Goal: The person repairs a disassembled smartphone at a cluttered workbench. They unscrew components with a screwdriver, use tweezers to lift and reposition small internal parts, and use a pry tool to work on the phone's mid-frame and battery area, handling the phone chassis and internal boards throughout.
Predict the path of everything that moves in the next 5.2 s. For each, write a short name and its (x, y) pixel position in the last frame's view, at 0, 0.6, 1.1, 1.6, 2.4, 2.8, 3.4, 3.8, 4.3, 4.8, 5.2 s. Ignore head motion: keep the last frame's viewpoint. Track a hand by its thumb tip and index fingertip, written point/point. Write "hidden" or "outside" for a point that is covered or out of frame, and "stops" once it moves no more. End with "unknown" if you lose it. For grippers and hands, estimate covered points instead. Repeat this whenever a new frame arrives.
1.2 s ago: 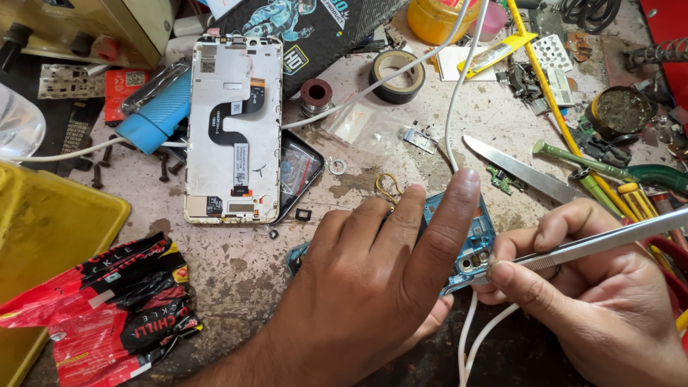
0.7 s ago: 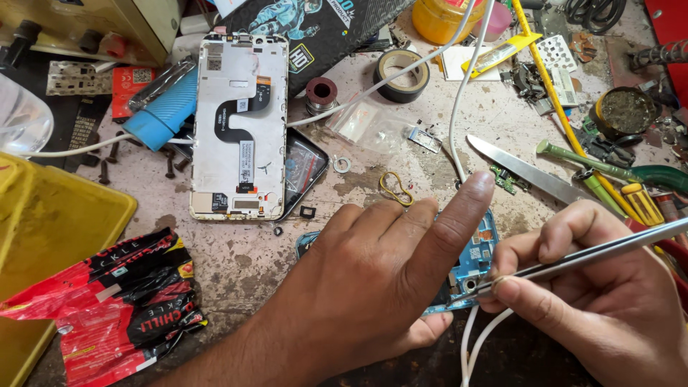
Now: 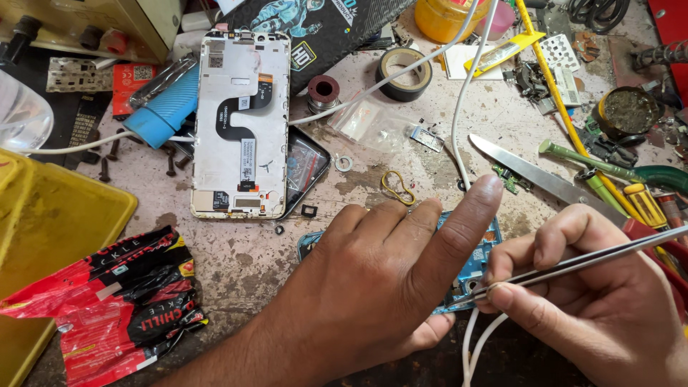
long metal tweezers: (581, 261) (581, 263) (578, 257) (581, 248) (582, 236) (580, 233) (579, 231) (581, 233) (587, 244) (588, 245) (592, 247)
left hand: (443, 330)/(486, 178) (445, 331)/(479, 175) (444, 328)/(478, 173) (443, 329)/(476, 175) (445, 333)/(476, 173) (438, 327)/(449, 162) (437, 326)/(446, 171) (436, 335)/(447, 167) (422, 272)/(463, 217) (435, 276)/(484, 181) (436, 308)/(474, 178)
right hand: (511, 295)/(542, 261) (510, 295)/(541, 258) (507, 293)/(532, 243) (515, 283)/(539, 231) (519, 273)/(546, 229) (522, 270)/(546, 228) (520, 269)/(547, 228) (521, 269)/(548, 230) (523, 282)/(559, 238) (520, 279)/(559, 237) (525, 280)/(565, 240)

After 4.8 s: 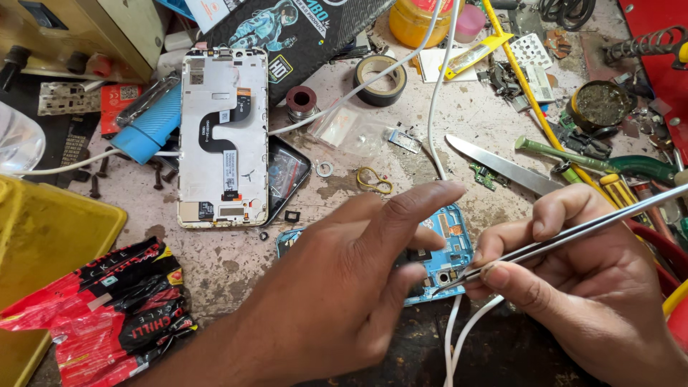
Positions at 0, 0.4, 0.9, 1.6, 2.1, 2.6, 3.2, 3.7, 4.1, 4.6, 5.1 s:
long metal tweezers: (568, 236) (571, 238) (569, 238) (595, 261) (590, 281) (592, 270) (587, 263) (575, 280) (564, 275) (568, 289) (551, 310)
left hand: (416, 274)/(453, 180) (419, 305)/(447, 177) (430, 309)/(444, 178) (441, 293)/(421, 165) (442, 289)/(403, 175) (441, 289)/(406, 187) (412, 297)/(423, 190) (388, 321)/(387, 186) (397, 321)/(393, 189) (413, 310)/(400, 179) (416, 273)/(446, 171)
right hand: (505, 273)/(539, 231) (510, 274)/(546, 233) (511, 274)/(547, 233) (529, 276)/(588, 236) (518, 284)/(541, 268) (532, 271)/(600, 241) (526, 271)/(587, 240) (492, 298)/(551, 261) (493, 291)/(548, 257) (497, 298)/(555, 267) (490, 296)/(537, 291)

